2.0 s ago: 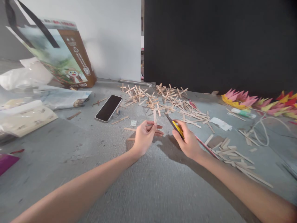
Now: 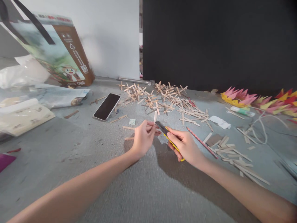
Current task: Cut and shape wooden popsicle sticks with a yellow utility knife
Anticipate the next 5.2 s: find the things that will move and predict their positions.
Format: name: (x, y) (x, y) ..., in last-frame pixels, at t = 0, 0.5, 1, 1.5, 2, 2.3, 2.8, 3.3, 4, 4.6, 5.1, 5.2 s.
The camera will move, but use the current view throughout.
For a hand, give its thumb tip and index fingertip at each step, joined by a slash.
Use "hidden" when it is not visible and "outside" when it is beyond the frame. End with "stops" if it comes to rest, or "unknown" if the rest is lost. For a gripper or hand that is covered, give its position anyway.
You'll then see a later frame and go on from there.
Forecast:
yellow utility knife: (169, 138) (174, 128) (177, 125) (177, 126) (176, 126) (177, 126) (178, 125) (179, 124) (172, 129) (169, 134) stops
wooden popsicle stick: (155, 119) (154, 119) (165, 130) (164, 129) (165, 130) (163, 130) (163, 130) (164, 130) (157, 121) stops
left hand: (158, 125)/(155, 128) (158, 123)/(155, 120) (163, 132)/(165, 135) (163, 128)/(162, 132) (165, 131)/(162, 134) (161, 128)/(159, 131) (158, 122)/(156, 130) (164, 131)/(163, 134) (161, 127)/(158, 126) (159, 127)/(154, 125) stops
right hand: (168, 133)/(162, 130) (174, 128)/(169, 127) (170, 128)/(174, 134) (171, 128)/(178, 135) (170, 128)/(174, 133) (171, 128)/(177, 135) (172, 127)/(176, 133) (172, 127)/(178, 133) (170, 133)/(167, 125) (167, 138)/(163, 130) stops

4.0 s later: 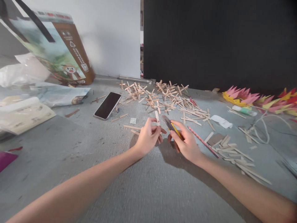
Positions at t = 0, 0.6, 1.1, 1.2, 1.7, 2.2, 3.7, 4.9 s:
yellow utility knife: (173, 128) (170, 133) (170, 133) (170, 133) (175, 139) (172, 142) (175, 137) (186, 123)
wooden popsicle stick: (158, 120) (155, 119) (156, 119) (156, 119) (156, 120) (156, 118) (158, 118) (167, 124)
left hand: (162, 126)/(159, 125) (160, 126)/(155, 124) (161, 127)/(156, 124) (161, 127)/(156, 123) (160, 127)/(157, 121) (159, 126)/(156, 120) (158, 124)/(158, 120) (162, 127)/(162, 130)
right hand: (171, 132)/(168, 124) (168, 137)/(164, 129) (168, 136)/(164, 128) (167, 136)/(164, 128) (171, 131)/(167, 128) (168, 135)/(165, 135) (171, 132)/(167, 134) (177, 125)/(178, 121)

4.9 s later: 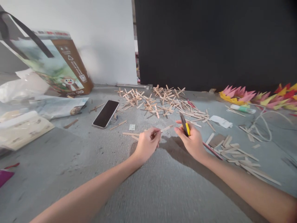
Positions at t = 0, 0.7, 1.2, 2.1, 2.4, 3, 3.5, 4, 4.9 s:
yellow utility knife: (185, 126) (186, 125) (185, 127) (183, 133) (183, 133) (184, 133) (184, 133) (182, 134) (185, 130)
wooden popsicle stick: (166, 128) (173, 123) (174, 126) (170, 132) (172, 132) (171, 133) (168, 133) (168, 136) (174, 125)
wooden popsicle stick: (135, 138) (135, 138) (154, 136) (165, 136) (167, 135) (166, 136) (164, 137) (166, 139) (165, 141)
left hand: (161, 133)/(162, 135) (161, 138)/(164, 135) (147, 139)/(147, 141) (164, 138)/(167, 143) (164, 138)/(167, 141) (164, 139)/(167, 141) (163, 139)/(161, 123) (164, 141)/(164, 137) (165, 137)/(162, 132)
right hand: (176, 129)/(177, 125) (181, 123)/(182, 128) (179, 126)/(183, 133) (175, 131)/(179, 137) (176, 131)/(180, 137) (175, 132)/(178, 135) (174, 133)/(173, 133) (173, 135)/(172, 137) (177, 129)/(177, 134)

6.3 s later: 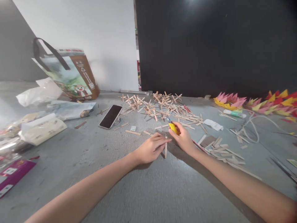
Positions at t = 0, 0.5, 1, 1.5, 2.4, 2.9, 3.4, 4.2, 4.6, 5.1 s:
wooden popsicle stick: (166, 147) (167, 152) (166, 150) (165, 146) (163, 143) (162, 142) (161, 139) (160, 140) stops
pink and red pencil: (200, 147) (200, 147) (200, 147) (200, 147) (184, 126) (175, 134) (185, 142) (181, 140) stops
left hand: (165, 146)/(174, 142) (168, 154)/(176, 147) (167, 150)/(169, 144) (169, 153)/(167, 143) (167, 152)/(165, 134) (165, 149)/(162, 133) (164, 149)/(162, 135) (163, 149)/(162, 131) (164, 149)/(162, 133) (157, 137)/(159, 128)
right hand: (170, 130)/(170, 124) (168, 132)/(168, 124) (168, 132)/(168, 124) (168, 132)/(167, 124) (181, 125)/(184, 127) (173, 129)/(170, 127) (172, 140)/(170, 142) (165, 141)/(169, 143) stops

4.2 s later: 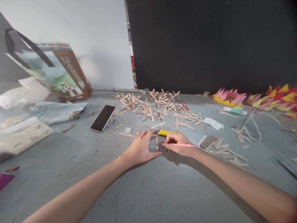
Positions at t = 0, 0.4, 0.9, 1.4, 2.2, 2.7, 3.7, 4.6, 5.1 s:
left hand: (161, 153)/(159, 133) (161, 153)/(158, 135) (154, 141)/(156, 130) (160, 155)/(159, 131) (160, 155)/(158, 132) stops

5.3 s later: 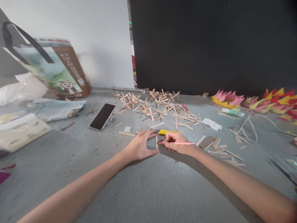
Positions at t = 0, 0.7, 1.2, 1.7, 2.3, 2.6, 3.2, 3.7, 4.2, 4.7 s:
left hand: (159, 152)/(159, 133) (159, 152)/(159, 133) (158, 152)/(158, 133) (159, 152)/(158, 134) (156, 143)/(158, 145) (156, 143)/(156, 145) stops
right hand: (161, 143)/(168, 144) (161, 144)/(169, 145) (161, 144)/(169, 145) (162, 144)/(169, 145) (166, 138)/(165, 140) (162, 143)/(167, 144) (162, 144)/(168, 146) stops

